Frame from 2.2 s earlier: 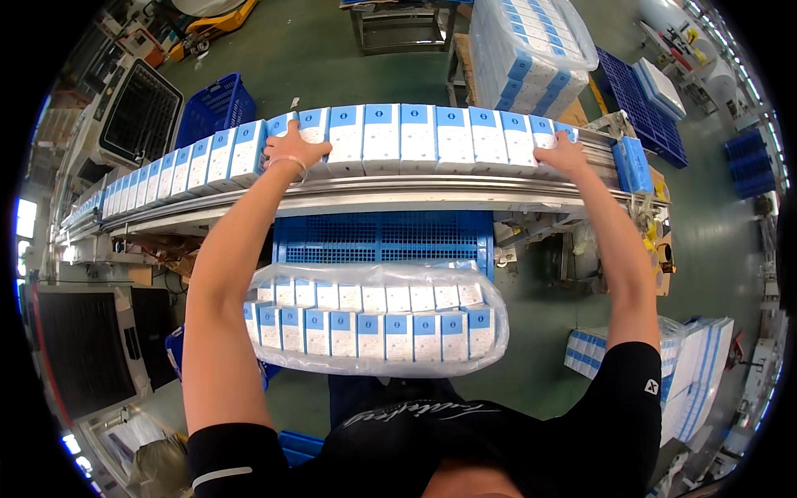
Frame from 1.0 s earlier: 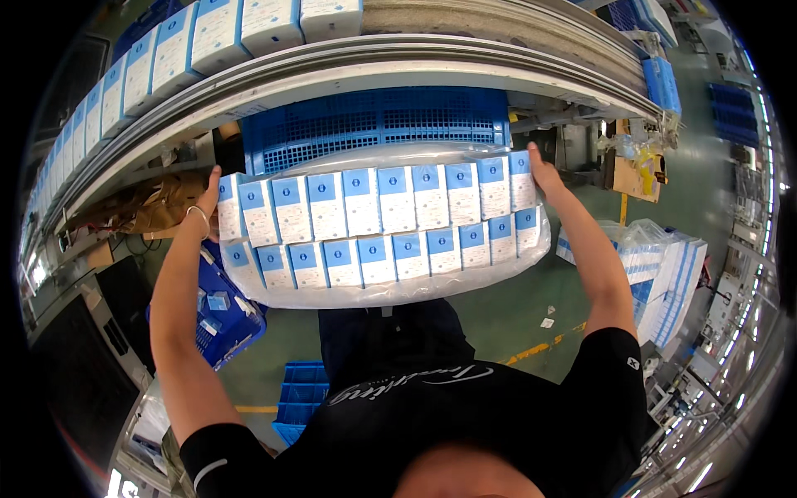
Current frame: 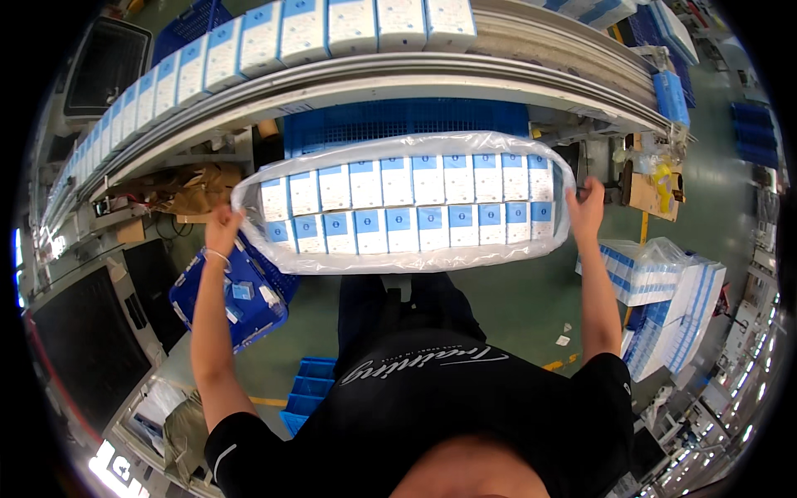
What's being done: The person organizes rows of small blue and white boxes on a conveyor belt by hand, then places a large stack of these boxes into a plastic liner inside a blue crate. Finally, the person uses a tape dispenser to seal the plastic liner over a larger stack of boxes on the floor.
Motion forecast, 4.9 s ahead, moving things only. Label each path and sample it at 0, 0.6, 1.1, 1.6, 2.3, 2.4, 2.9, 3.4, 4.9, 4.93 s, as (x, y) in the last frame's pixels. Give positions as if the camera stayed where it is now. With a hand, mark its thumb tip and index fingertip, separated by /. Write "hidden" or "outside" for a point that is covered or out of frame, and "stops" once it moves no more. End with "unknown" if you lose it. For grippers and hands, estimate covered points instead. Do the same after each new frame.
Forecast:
row of blue and white boxes: (242, 47) (242, 47) (242, 47) (394, 12) (467, 74) (442, 190) (410, 252) (411, 245) stops
row of blue and white boxes: hidden hidden (122, 124) (122, 124) (122, 124) (122, 124) (122, 124) (122, 124) (380, 31) (379, 32)
clear plastic liner: (405, 205) (409, 211) (408, 224) stops
left hand: (242, 210)/(235, 211) (270, 252)/(263, 249) (181, 116)/(162, 108) (267, 47)/(230, 30) (279, 105)/(226, 72) (292, 210)/(249, 175) (259, 250)/(234, 235) (304, 235)/(302, 200) (243, 53)/(221, 40) (247, 52)/(220, 39)
right hand: (569, 188)/(587, 181) (309, 235)/(295, 209) (520, 19)/(538, 10) (525, 36)/(550, 22) (619, 145)/(651, 130) (563, 210)/(594, 185) (557, 238)/(565, 227) (536, 236)/(541, 201) (516, 41)/(543, 27) (515, 41)/(544, 28)

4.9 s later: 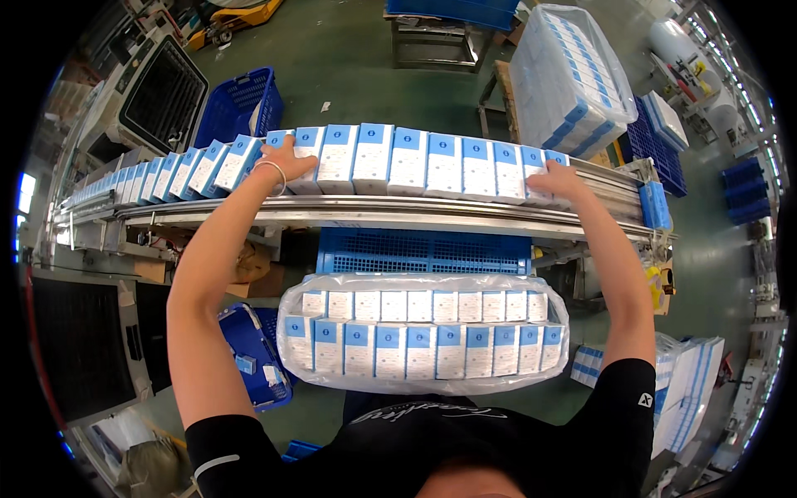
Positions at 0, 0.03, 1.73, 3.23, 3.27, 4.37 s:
row of blue and white boxes: (421, 162) (420, 163) (446, 312) (433, 302) stops
row of blue and white boxes: (144, 181) (144, 181) (144, 181) (144, 181) (144, 181) (401, 160)
left hand: (312, 159)/(291, 136) (315, 159)/(290, 136) (306, 266)/(308, 293) (299, 368)/(295, 364) (297, 369)/(291, 365) (282, 168)/(263, 143)
right hand: (529, 182)/(550, 165) (528, 182)/(551, 165) (542, 274)/(535, 297) (581, 346)/(586, 341) (587, 340)/(592, 334) (524, 174)/(534, 163)

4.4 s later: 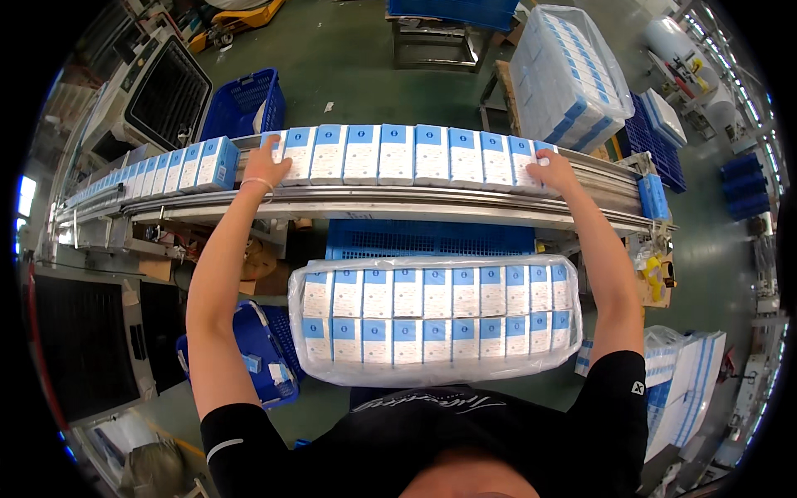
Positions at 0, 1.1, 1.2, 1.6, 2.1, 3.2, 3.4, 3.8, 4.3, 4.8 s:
row of blue and white boxes: (411, 154) (458, 148) (470, 184) (455, 353) (445, 358) (440, 354) stops
row of blue and white boxes: (143, 177) (143, 177) (143, 177) (143, 177) (143, 177) (143, 177) (281, 154) (324, 156) (410, 154) (428, 155)
left hand: (292, 162)/(273, 139) (324, 158)/(291, 129) (311, 194)/(271, 161) (312, 354)/(293, 324) (303, 346)/(287, 336) (168, 181)/(156, 188) (182, 168)/(161, 180) (221, 172)/(205, 176) (301, 165)/(277, 144) (333, 165)/(304, 139)
right hand: (527, 168)/(536, 158) (557, 177)/(578, 159) (573, 213)/(598, 188) (561, 352)/(573, 324) (573, 333)/(580, 330) (467, 187)/(469, 185) (462, 183)/(467, 186) (463, 152)/(488, 142) (519, 167)/(539, 149) (523, 173)/(541, 155)

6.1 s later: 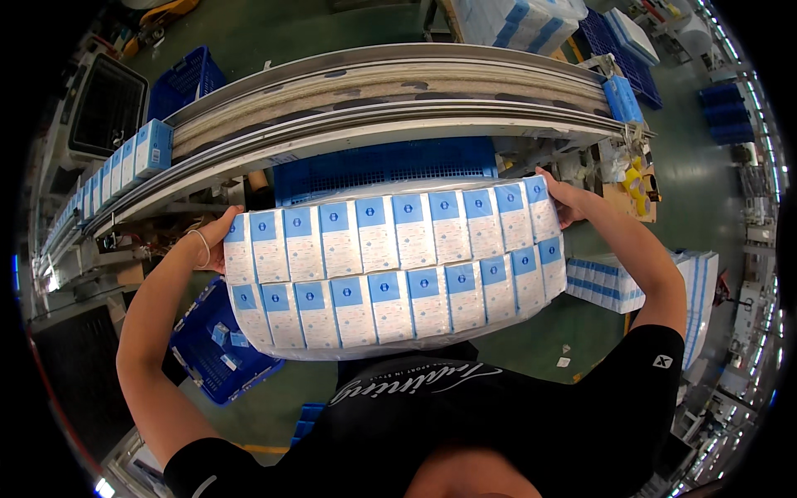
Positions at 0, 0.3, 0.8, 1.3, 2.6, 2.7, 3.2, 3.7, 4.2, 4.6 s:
row of blue and white boxes: (107, 178) (107, 178) (107, 178) (107, 178) (107, 178) (107, 178) (107, 178) (107, 178) (242, 116) (285, 87)
clear plastic liner: (398, 274) (398, 274) (394, 252) (390, 231) (388, 239) (396, 236) (396, 233) (396, 256) stops
left hand: (241, 205)/(254, 237) (234, 209)/(241, 219) (254, 198)/(246, 203) (256, 198)/(248, 200) (248, 316)/(252, 309) (240, 322)/(245, 318) (244, 207)/(228, 199) (154, 175)/(151, 178) (128, 166)/(130, 172) (172, 135)/(170, 145)
right hand: (538, 169)/(531, 207) (537, 169)/(527, 202) (540, 178)/(535, 191) (545, 164)/(547, 160) (565, 250)/(565, 246) (568, 250)/(568, 248) (558, 172)/(565, 168) (480, 116)/(485, 105) (438, 70)/(440, 77) (396, 75)/(406, 62)

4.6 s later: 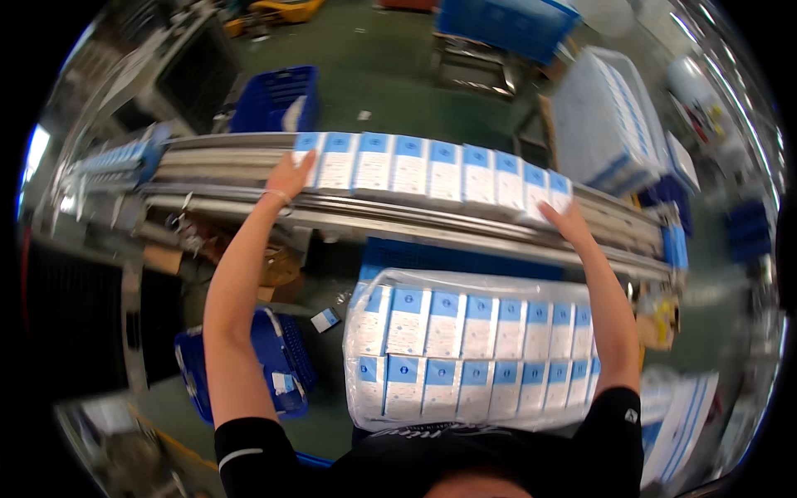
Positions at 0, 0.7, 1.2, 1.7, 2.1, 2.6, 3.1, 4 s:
row of blue and white boxes: (443, 171) (515, 197) (515, 197) (526, 195) (523, 200) (534, 208) (540, 194) (506, 403)
single blue and white box: hidden (146, 147) (200, 153) (366, 152) (389, 150) (406, 154) (418, 136) (317, 371)
left hand: (309, 151)/(293, 158) (148, 168)/(132, 165) (202, 169)/(185, 162) (367, 168)/(349, 144) (418, 182)/(393, 148) (445, 189)/(413, 147) (440, 173)/(414, 136) (336, 384)/(310, 353)
right hand: (542, 207)/(546, 195) (635, 322)/(646, 311) (596, 284)/(611, 273) (604, 227)/(612, 220) (595, 221)/(608, 213) (601, 230)/(613, 217) (617, 226)/(621, 217) (625, 384)/(617, 378)

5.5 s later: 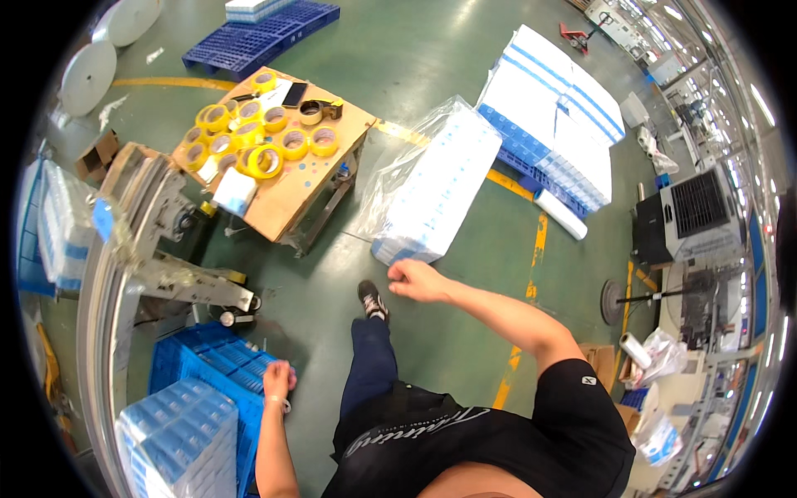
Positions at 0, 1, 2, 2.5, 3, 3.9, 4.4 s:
clear plastic liner: (433, 184) (419, 114) (451, 165) (449, 181) stops
yellow and black tape dispenser: (320, 111) (320, 111) (419, 102) (463, 136) (477, 148) stops
left hand: (287, 363)/(288, 365) (401, 128)/(398, 130) (489, 160)/(487, 159) (493, 171)/(486, 162) (510, 180)/(508, 174) (470, 135)/(466, 139) (465, 140)/(467, 144)
right hand: (393, 289)/(394, 276) (395, 101)/(385, 97) (408, 94)/(412, 100) (465, 136)/(460, 128) (485, 149)/(479, 140) stops

